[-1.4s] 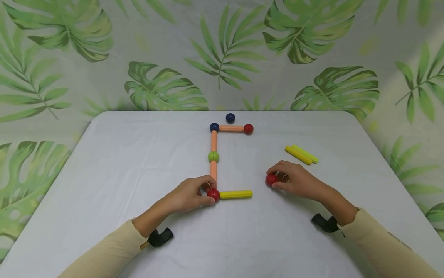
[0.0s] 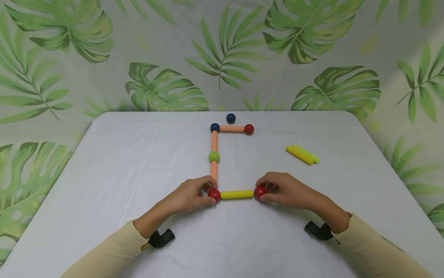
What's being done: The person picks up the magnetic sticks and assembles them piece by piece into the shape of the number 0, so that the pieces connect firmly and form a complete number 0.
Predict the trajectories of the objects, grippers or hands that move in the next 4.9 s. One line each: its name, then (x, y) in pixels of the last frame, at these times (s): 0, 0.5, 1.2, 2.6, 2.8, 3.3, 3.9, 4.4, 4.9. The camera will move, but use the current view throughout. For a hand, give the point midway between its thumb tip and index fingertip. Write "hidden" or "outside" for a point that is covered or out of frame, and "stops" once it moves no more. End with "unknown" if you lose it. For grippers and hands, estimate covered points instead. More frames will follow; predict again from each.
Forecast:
yellow magnetic stick: (299, 156) (299, 156) (299, 156) (299, 156) (299, 156) (299, 156) (298, 155) (294, 158) (292, 163)
left hand: (219, 196) (219, 196) (219, 196) (218, 197) (218, 197) (216, 195) (214, 158) (217, 156) (218, 154)
right hand: (261, 193) (260, 196) (259, 199) (259, 198) (259, 197) (275, 172) (303, 157) (297, 161) (292, 159)

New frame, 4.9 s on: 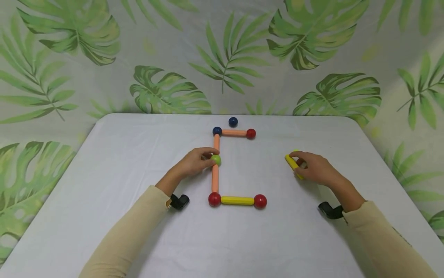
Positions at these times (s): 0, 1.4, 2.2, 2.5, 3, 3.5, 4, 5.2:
yellow magnetic stick: (294, 167) (282, 173) (263, 179) (262, 180) (262, 180) (261, 179) (255, 181) (255, 181)
right hand: (293, 163) (282, 166) (266, 172) (264, 173) (263, 173) (265, 171) (269, 166) (236, 122)

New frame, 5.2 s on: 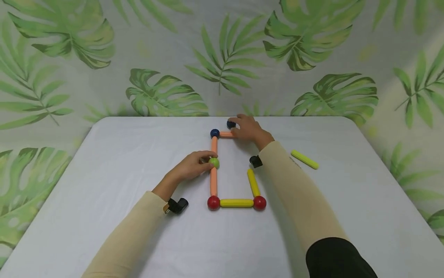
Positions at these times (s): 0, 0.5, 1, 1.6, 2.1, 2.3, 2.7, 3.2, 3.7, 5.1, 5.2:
dark blue magnetic ball: (231, 124) (241, 126) (244, 124) (251, 154) (248, 164) (250, 164) stops
right hand: (234, 124) (242, 125) (244, 124) (251, 153) (248, 163) (250, 163) (255, 165) (259, 162) (260, 180) (257, 163) (256, 165)

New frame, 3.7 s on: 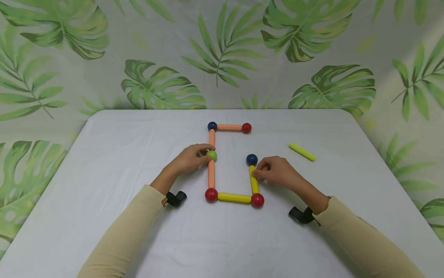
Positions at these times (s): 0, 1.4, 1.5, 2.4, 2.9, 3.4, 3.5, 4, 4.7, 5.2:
right hand: (258, 173) (255, 157) (254, 158) (254, 160) (255, 160) (255, 160) (255, 159) (255, 158) (299, 145) (299, 151)

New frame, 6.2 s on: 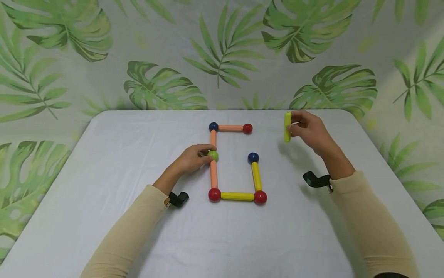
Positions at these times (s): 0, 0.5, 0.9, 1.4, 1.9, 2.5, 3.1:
lime green magnetic stick: (287, 127) (272, 126) (262, 132) (254, 136) (252, 140) stops
right hand: (289, 122) (275, 121) (265, 127) (257, 128) (256, 133) (254, 136) (255, 131)

